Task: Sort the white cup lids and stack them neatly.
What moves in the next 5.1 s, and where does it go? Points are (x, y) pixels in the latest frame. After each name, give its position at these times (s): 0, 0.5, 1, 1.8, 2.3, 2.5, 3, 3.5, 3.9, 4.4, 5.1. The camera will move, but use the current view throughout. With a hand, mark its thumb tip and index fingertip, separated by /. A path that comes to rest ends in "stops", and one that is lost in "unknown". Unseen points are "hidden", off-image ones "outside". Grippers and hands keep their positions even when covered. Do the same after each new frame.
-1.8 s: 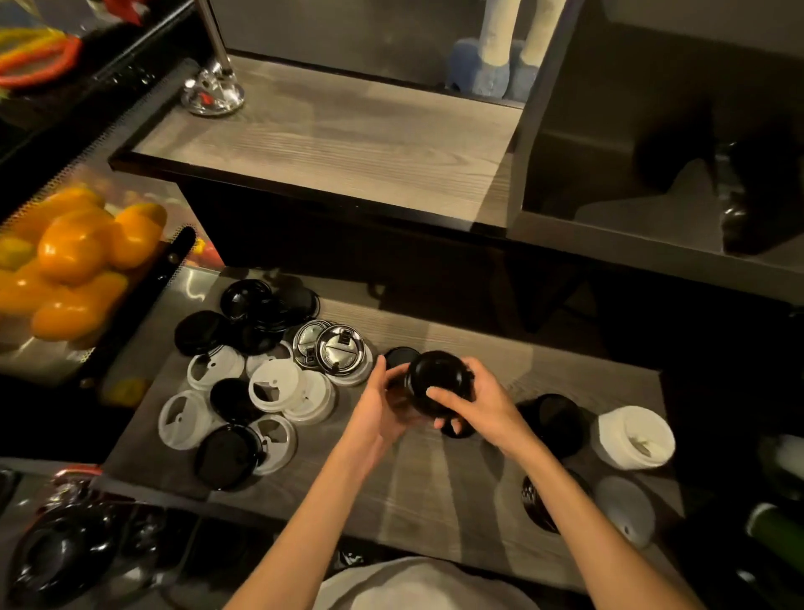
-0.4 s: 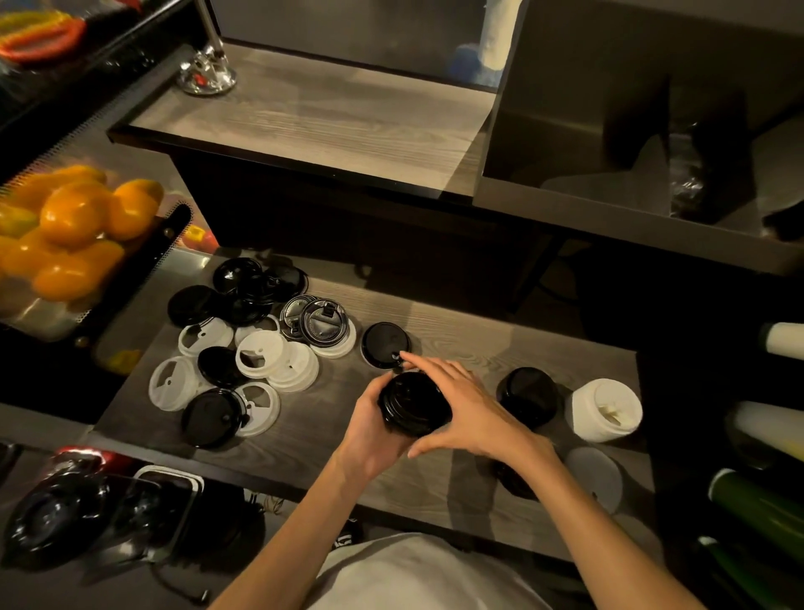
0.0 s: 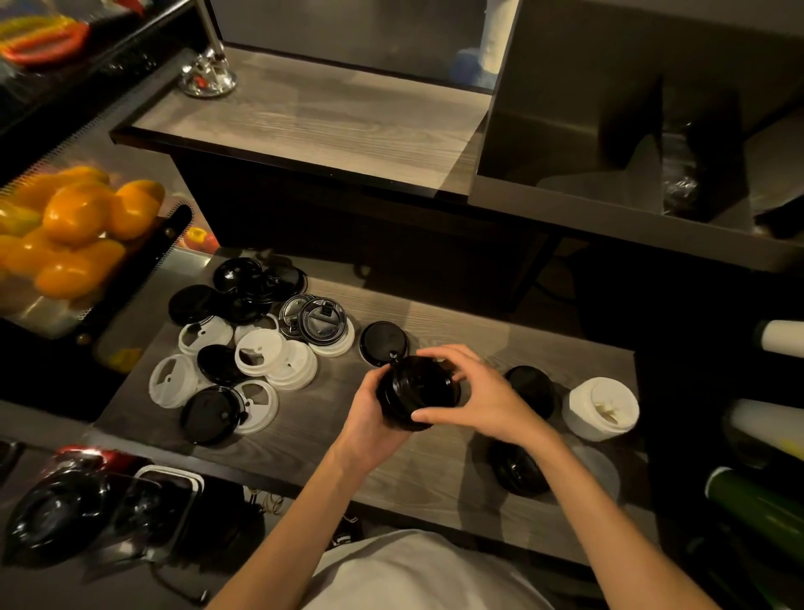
stack of black cup lids: (417, 392) (423, 403) (412, 402) (441, 399) (531, 384) (565, 377) (613, 343) (574, 421) (555, 460) (560, 469) (548, 469)
left hand: (393, 371)/(430, 371) (388, 359)/(431, 365) (389, 360)/(428, 362) (405, 349)/(450, 367) (473, 348)/(514, 360) (494, 331)/(540, 348) (526, 294)/(552, 322) (479, 431)/(496, 430) (499, 451)/(501, 449) (517, 462)/(506, 447) (408, 388)/(407, 378)
right hand: (417, 414)/(417, 353) (433, 430)/(402, 362) (406, 419)/(400, 349) (428, 419)/(431, 356) (497, 408)/(499, 340) (512, 400)/(518, 330) (548, 368)/(566, 306) (529, 448)/(539, 388) (510, 479)/(536, 427) (511, 486)/(550, 439) (462, 415)/(472, 378)

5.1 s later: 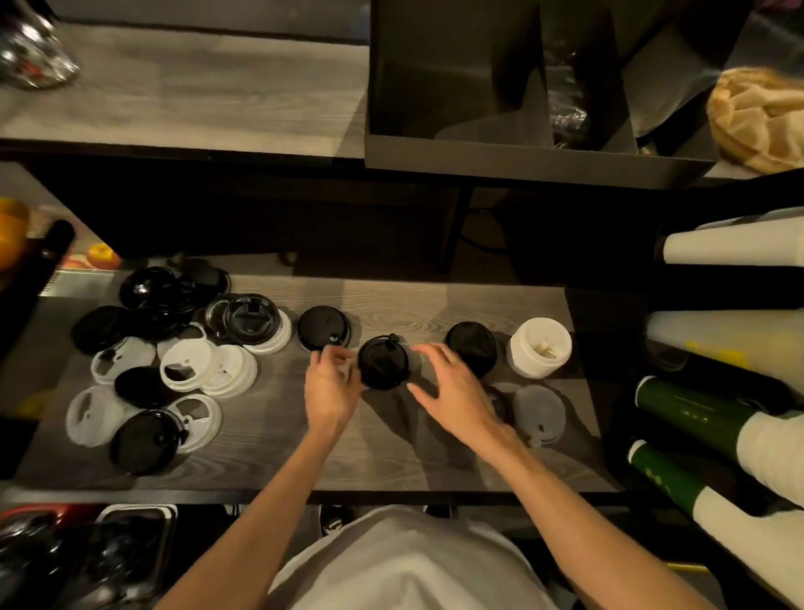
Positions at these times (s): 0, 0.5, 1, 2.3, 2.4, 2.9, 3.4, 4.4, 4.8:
black cup lid with tab: (323, 328) (336, 333) (361, 337) (356, 340) (358, 341) (369, 360) (382, 364) (383, 357) (390, 358)
black cup lid with tab: (383, 362) (385, 373) (399, 325) (410, 313) (401, 314) (377, 349) (388, 357) (395, 353) (400, 354)
left hand: (354, 368)/(351, 358) (342, 356)/(322, 311) (377, 360)/(355, 305) (326, 323)/(361, 306) (330, 322)/(364, 304) (340, 326)/(383, 331) (350, 332)/(396, 334) (367, 346)/(377, 310) (374, 339)/(385, 310)
right hand: (409, 382)/(413, 344) (394, 396)/(379, 344) (391, 319)/(394, 308) (416, 296)/(413, 291) (403, 302)/(407, 295) (381, 390)/(367, 303) (383, 396)/(378, 318) (382, 377)/(395, 310) (406, 368)/(408, 312)

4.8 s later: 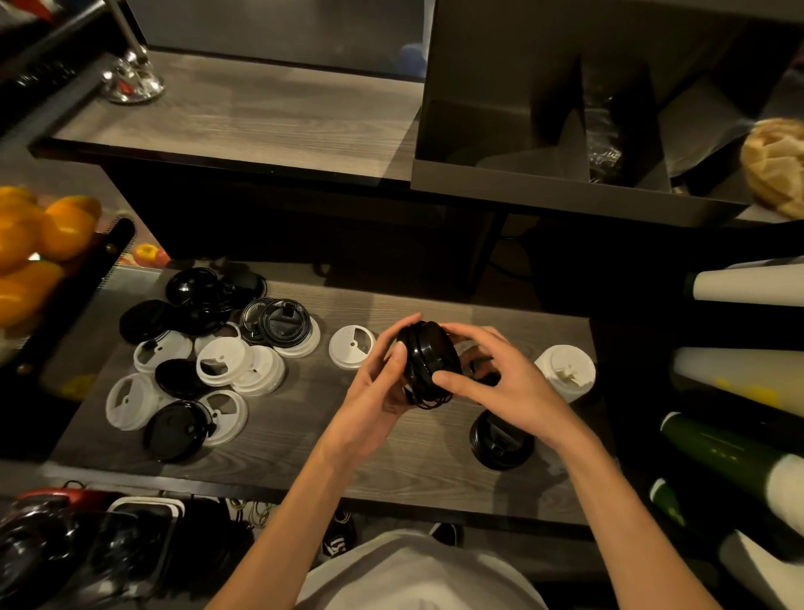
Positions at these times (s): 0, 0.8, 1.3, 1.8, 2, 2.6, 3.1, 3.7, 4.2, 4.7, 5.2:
black cup lid with tab: (420, 366) (449, 352) (472, 347) (523, 324) (505, 360) (495, 367) hidden hidden hidden hidden hidden
black cup lid with tab: (431, 362) (463, 349) (488, 343) (536, 318) (513, 354) (501, 361) (489, 358) stops
glossy black cup lids: (285, 323) (285, 323) (285, 323) (285, 323) (285, 323) (285, 323) (285, 323) (260, 320) (265, 299) (317, 320) (384, 314)
bunch of black cup lids: (258, 322) (258, 322) (258, 322) (258, 322) (258, 322) (258, 322) (258, 322) (254, 311) (250, 300) (290, 339) (332, 343)
left hand: (406, 346)/(417, 321) (438, 330)/(453, 311) (463, 321)/(478, 302) (473, 295)/(488, 303) (449, 372)/(457, 360) (467, 387)/(470, 365) (350, 379)/(358, 375) (257, 395)/(266, 388) (232, 364)/(243, 359) (269, 321)/(310, 314) (301, 318)/(342, 311)
right hand: (437, 375)/(439, 324) (469, 367)/(474, 323) (488, 370)/(488, 307) (519, 344)/(534, 293) (503, 379)/(509, 331) (497, 390)/(496, 338) (393, 373)/(390, 325) (274, 356)/(241, 299) (259, 326)/(251, 275) (286, 349)/(295, 281) (355, 345)/(381, 300)

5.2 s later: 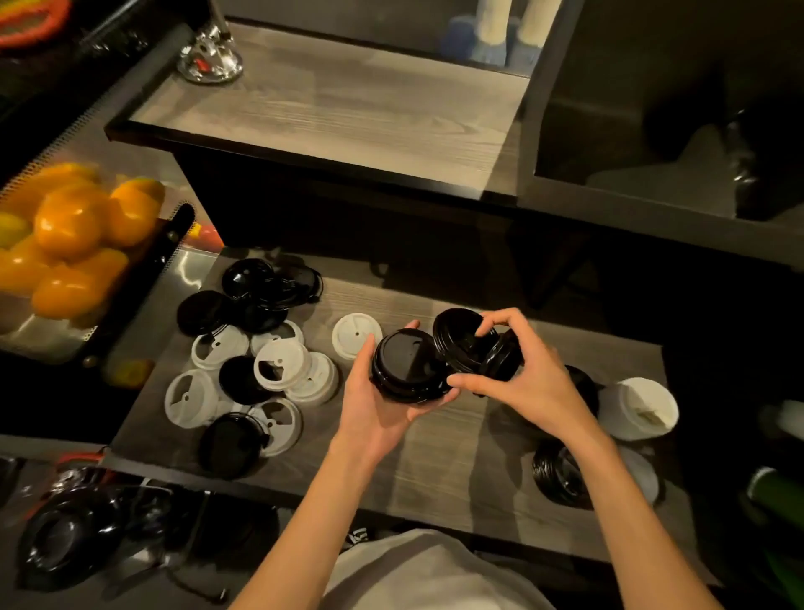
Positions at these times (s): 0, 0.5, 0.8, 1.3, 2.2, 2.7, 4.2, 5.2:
glossy black cup lids: (475, 343) (508, 382) (525, 376) (529, 378) (551, 383) (536, 392) (556, 396) (603, 474)
bunch of black cup lids: (410, 366) (462, 387) (484, 403) (494, 400) (497, 400) (488, 405) (505, 401) (496, 467)
left hand: (381, 337)/(421, 330) (465, 363)/(489, 355) (502, 380)/(514, 367) (503, 368)/(521, 363) (514, 377)/(514, 357) (511, 389)/(514, 366) (547, 402)/(529, 366) (514, 468)/(518, 452)
right hand: (451, 382)/(477, 331) (476, 432)/(484, 350) (508, 419)/(511, 335) (541, 416)/(538, 342) (556, 411)/(554, 342) (524, 421)/(535, 350) (558, 434)/(560, 358) (585, 490)/(615, 444)

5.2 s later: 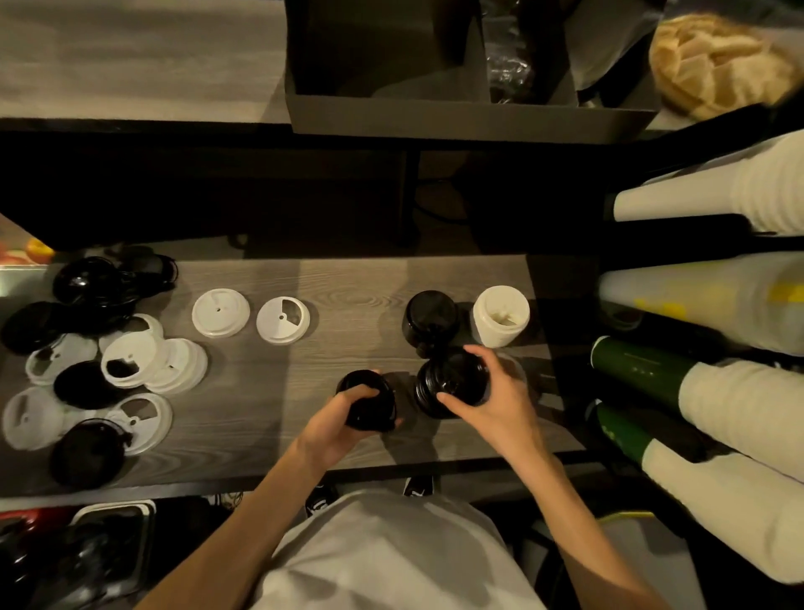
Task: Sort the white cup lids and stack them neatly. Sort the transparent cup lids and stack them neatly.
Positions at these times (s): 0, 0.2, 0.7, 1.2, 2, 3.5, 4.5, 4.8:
glossy black cup lids: (457, 379) (445, 383) (445, 385) (442, 385) stops
bunch of black cup lids: (367, 400) (377, 401) (374, 390) (392, 369) (377, 350) (436, 310) (426, 314) (430, 316)
left hand: (379, 396)/(386, 381) (391, 396)/(401, 380) (367, 357)/(390, 362) (363, 331)/(407, 341) (342, 321)/(391, 326) (393, 323)/(394, 312) (392, 318)/(388, 313) (250, 342)/(246, 321)
right hand: (442, 397)/(465, 349) (428, 402)/(452, 353) (432, 407)/(456, 356) (395, 404)/(387, 328) (392, 377)/(387, 305) (432, 327)/(445, 278) (410, 326)/(433, 277) (308, 341)/(302, 301)

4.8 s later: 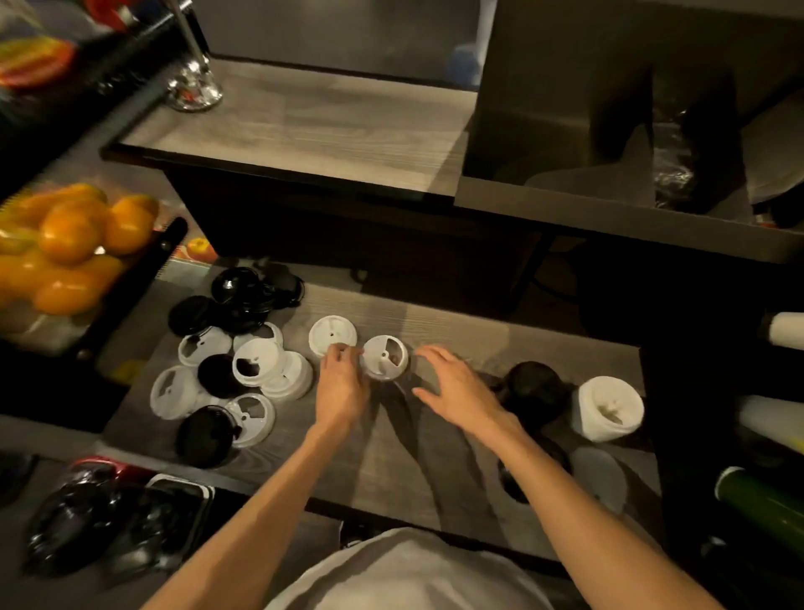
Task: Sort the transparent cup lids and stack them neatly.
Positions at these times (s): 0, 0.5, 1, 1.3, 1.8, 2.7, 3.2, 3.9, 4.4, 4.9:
small stack of white cup lids: (333, 336) (368, 374) (390, 370) (401, 373) (424, 372) (427, 383) (422, 385) (416, 384) (404, 387) (400, 393)
white cup lid: (384, 357) (412, 390) (433, 411) stops
left hand: (361, 373)/(361, 353) (369, 399)/(362, 373) (399, 399)/(382, 345) (411, 401)/(392, 345) (416, 396)/(385, 355) (401, 360)/(429, 351) (404, 372)/(435, 362) (387, 358)/(418, 343) (374, 362)/(410, 350) (372, 368)/(409, 360)
right hand: (414, 388)/(416, 348) (419, 417)/(418, 392) (415, 367)/(412, 367) (425, 367)/(415, 364) (480, 358)/(475, 355) (453, 368)/(449, 337) (409, 423)/(429, 342) (395, 413)/(423, 346) (386, 417)/(406, 348) (386, 425)/(395, 353)

